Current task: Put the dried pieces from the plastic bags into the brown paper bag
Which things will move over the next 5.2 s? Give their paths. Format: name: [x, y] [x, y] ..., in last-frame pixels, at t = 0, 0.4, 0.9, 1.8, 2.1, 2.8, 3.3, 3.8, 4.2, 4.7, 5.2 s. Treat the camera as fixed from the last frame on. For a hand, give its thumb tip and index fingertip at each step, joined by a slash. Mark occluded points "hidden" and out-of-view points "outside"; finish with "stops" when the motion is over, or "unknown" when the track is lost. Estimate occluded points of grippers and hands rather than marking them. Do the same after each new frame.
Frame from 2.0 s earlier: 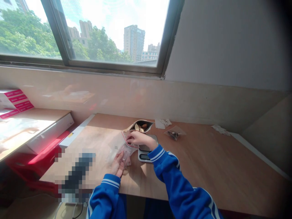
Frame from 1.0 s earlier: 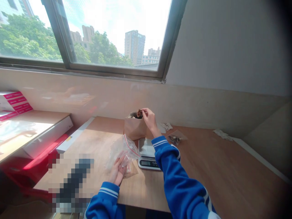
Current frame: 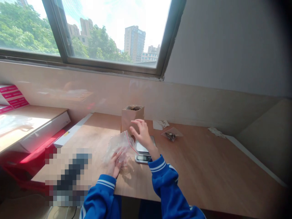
clear zip bag with red seal: [122, 148] [131, 141] [125, 149] [120, 150] hidden hidden hidden hidden hidden hidden hidden
clear zip bag with red seal: [172, 134] [172, 134] [172, 134] [172, 146] [154, 177] [152, 185] [154, 173] [146, 160] [149, 159] [155, 153] [151, 159]
left hand: [122, 153]/[122, 147] [123, 152]/[126, 144] [120, 137]/[120, 136] [127, 150]/[123, 142] [148, 164]/[148, 160] unknown
right hand: [133, 127]/[132, 122] [142, 131]/[140, 134] [147, 137]/[142, 140] [176, 151]/[175, 150] [165, 161]/[165, 161] [155, 157]/[153, 154] [156, 168]/[154, 164] [150, 165]/[152, 166] [146, 158]/[146, 166] [157, 150]/[158, 159] [156, 153]/[157, 162]

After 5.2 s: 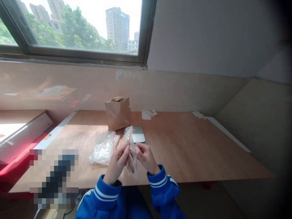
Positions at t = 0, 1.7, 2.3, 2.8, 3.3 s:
brown paper bag: [118, 113] [118, 113] [118, 113] [116, 119] [115, 119]
clear zip bag with red seal: [130, 152] [112, 138] [110, 142] stops
brown dried pieces: hidden [121, 129] [115, 104] [114, 109] hidden
left hand: [127, 147]/[127, 155] [103, 138]/[113, 136] [105, 143]/[110, 139] stops
right hand: [138, 145]/[141, 153] [123, 134]/[123, 130] [118, 106]/[114, 104] [118, 110]/[113, 109] [118, 108]/[115, 110]

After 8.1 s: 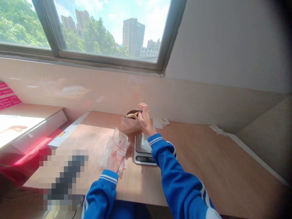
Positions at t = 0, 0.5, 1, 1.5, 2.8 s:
clear zip bag with red seal: hidden [117, 146] [113, 140] [115, 156] [121, 157]
right hand: [141, 113]/[138, 107] [132, 126]/[133, 112] [127, 133]/[130, 123] [128, 137]/[127, 129] [136, 137]/[139, 128]

